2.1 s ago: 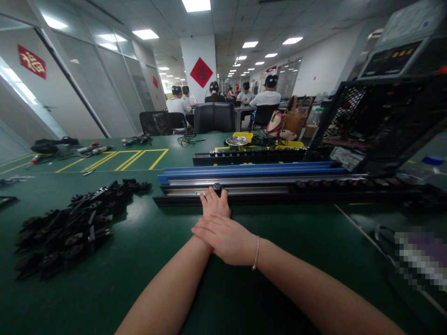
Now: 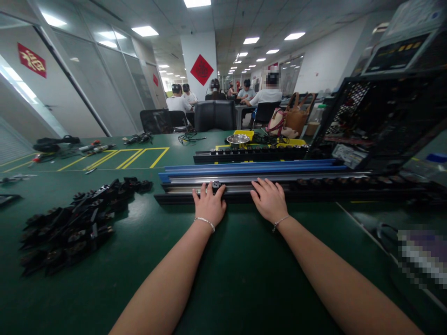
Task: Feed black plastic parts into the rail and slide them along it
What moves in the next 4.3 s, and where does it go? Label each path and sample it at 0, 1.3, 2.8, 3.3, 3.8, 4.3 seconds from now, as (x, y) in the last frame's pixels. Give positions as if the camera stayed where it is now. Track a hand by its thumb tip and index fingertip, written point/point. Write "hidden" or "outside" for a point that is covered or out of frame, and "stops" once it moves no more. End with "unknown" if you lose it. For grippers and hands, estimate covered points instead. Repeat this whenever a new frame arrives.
small black plastic part: (217, 186) (203, 186) (193, 186) (189, 187) (183, 186) (183, 186)
left hand: (224, 200)/(224, 186) (212, 188)/(212, 185) (200, 187)/(202, 186) (195, 187)/(198, 186) (188, 187)/(192, 186) (188, 187)/(192, 185)

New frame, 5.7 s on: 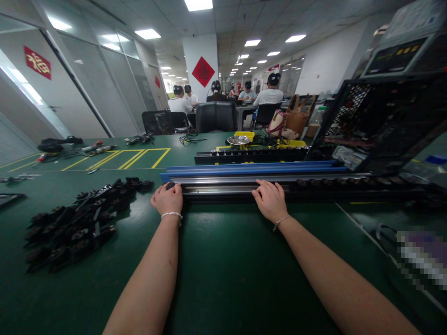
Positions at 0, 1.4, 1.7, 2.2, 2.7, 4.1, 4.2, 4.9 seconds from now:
small black plastic part: (170, 186) (157, 186) (154, 187) (148, 188) hidden (130, 205) stops
left hand: (176, 185)/(178, 186) (163, 187)/(168, 185) (160, 186)/(165, 185) (154, 186)/(159, 185) unknown
right hand: (254, 191)/(256, 197) (254, 191)/(254, 195) (253, 191)/(254, 196) (254, 191)/(254, 195) (254, 191)/(254, 196) (278, 186)/(288, 176) stops

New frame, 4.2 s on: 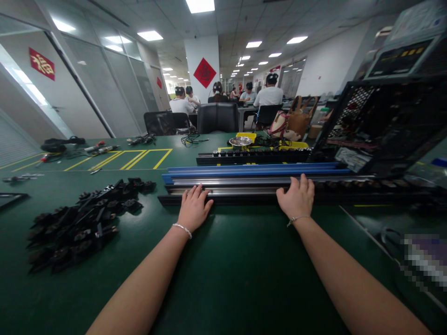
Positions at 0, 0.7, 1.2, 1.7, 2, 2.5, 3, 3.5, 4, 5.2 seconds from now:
right hand: (282, 188)/(291, 178) (281, 188)/(288, 177) (278, 188)/(286, 177) (276, 188)/(281, 177) (275, 188)/(279, 177) (272, 189)/(277, 178) (271, 190)/(275, 178) (267, 192)/(268, 180) (268, 191)/(270, 181) (264, 194)/(265, 185)

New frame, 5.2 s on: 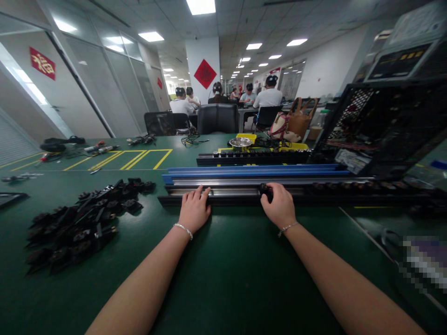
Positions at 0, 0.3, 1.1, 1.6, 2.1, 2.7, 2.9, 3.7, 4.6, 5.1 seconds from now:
small black plastic part: (265, 190) (263, 190) (256, 190) (252, 190) (250, 189) (245, 189) (243, 189) (241, 190) (238, 188) (233, 188)
left hand: (208, 205)/(209, 189) (209, 205)/(210, 189) (209, 205)/(210, 189) (209, 205)/(210, 189) (209, 205)/(210, 189) (210, 204)/(211, 189) (211, 204)/(213, 189) (216, 207)/(217, 189) (247, 201)/(245, 183) (247, 203)/(242, 185)
right hand: (265, 195)/(265, 186) (264, 195)/(264, 187) (261, 198)/(258, 188) (259, 200)/(254, 188) (257, 202)/(252, 192) (252, 206)/(247, 195) (250, 206)/(245, 195) (249, 207)/(245, 193) (247, 205)/(241, 193) (249, 204)/(240, 193)

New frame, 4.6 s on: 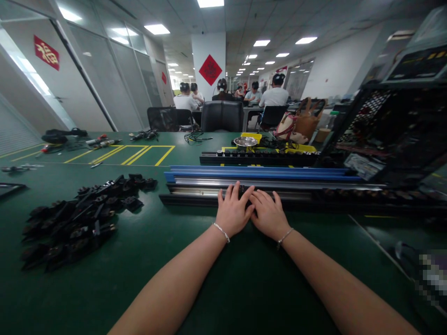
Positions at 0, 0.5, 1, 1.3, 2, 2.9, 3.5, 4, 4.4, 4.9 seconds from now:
small black plastic part: (244, 191) (239, 191) (237, 191) (235, 190) (232, 189) (227, 189) (223, 189) (222, 189) stops
left hand: (253, 206)/(252, 186) (253, 207)/(249, 188) (250, 207)/(245, 190) (248, 206)/(243, 190) (246, 206)/(241, 188) (241, 203)/(233, 187) (241, 199)/(231, 187) (238, 198)/(229, 187) (235, 198)/(229, 188) (230, 196)/(227, 188)

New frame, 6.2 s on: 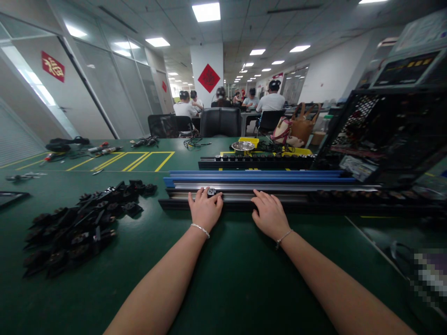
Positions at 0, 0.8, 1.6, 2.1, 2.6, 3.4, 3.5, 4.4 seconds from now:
small black plastic part: (212, 193) (209, 192) (204, 192) (203, 192) (200, 192) (200, 192) (200, 192) (191, 192)
left hand: (220, 197)/(221, 194) (216, 197)/(218, 193) (209, 195)/(212, 193) (209, 195)/(212, 193) (207, 195)/(210, 193) (206, 195)/(210, 195) (207, 195)/(210, 195) (197, 192)/(200, 194)

